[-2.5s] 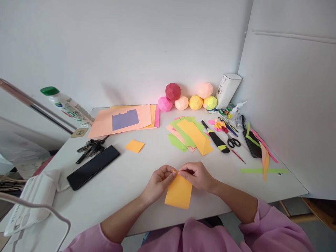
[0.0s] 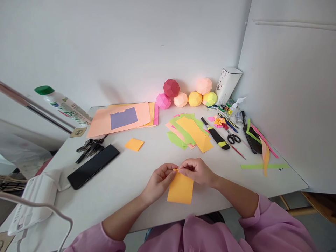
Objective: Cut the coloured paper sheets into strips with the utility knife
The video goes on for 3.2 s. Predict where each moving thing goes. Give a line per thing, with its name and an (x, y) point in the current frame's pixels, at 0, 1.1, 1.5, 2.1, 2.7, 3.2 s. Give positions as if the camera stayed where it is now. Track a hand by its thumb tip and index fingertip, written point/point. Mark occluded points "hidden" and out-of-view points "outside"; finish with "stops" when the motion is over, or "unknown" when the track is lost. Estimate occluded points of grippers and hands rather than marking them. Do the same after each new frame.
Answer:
folded orange paper sheet: (181, 188) (186, 166) (185, 166) (184, 165) (183, 162) (173, 160)
left hand: (177, 171)/(178, 170) (178, 171)/(178, 177) (179, 170)/(178, 178) (182, 173)/(179, 184) (182, 174)/(182, 185) (157, 158)/(161, 161)
right hand: (180, 170)/(180, 173) (194, 150)/(193, 154) (194, 150)/(194, 155) (195, 150)/(194, 156) (197, 150)/(195, 154) (188, 164)/(194, 166)

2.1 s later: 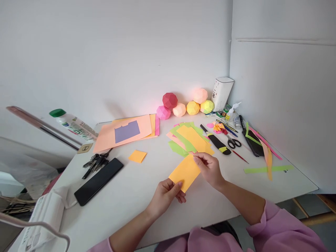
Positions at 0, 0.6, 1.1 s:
folded orange paper sheet: (185, 173) (185, 170) (175, 169)
left hand: (184, 181)/(183, 193) (184, 182)/(186, 194) (159, 168)/(164, 171)
right hand: (195, 158)/(194, 163) (197, 157)/(195, 161) (190, 172)/(196, 174)

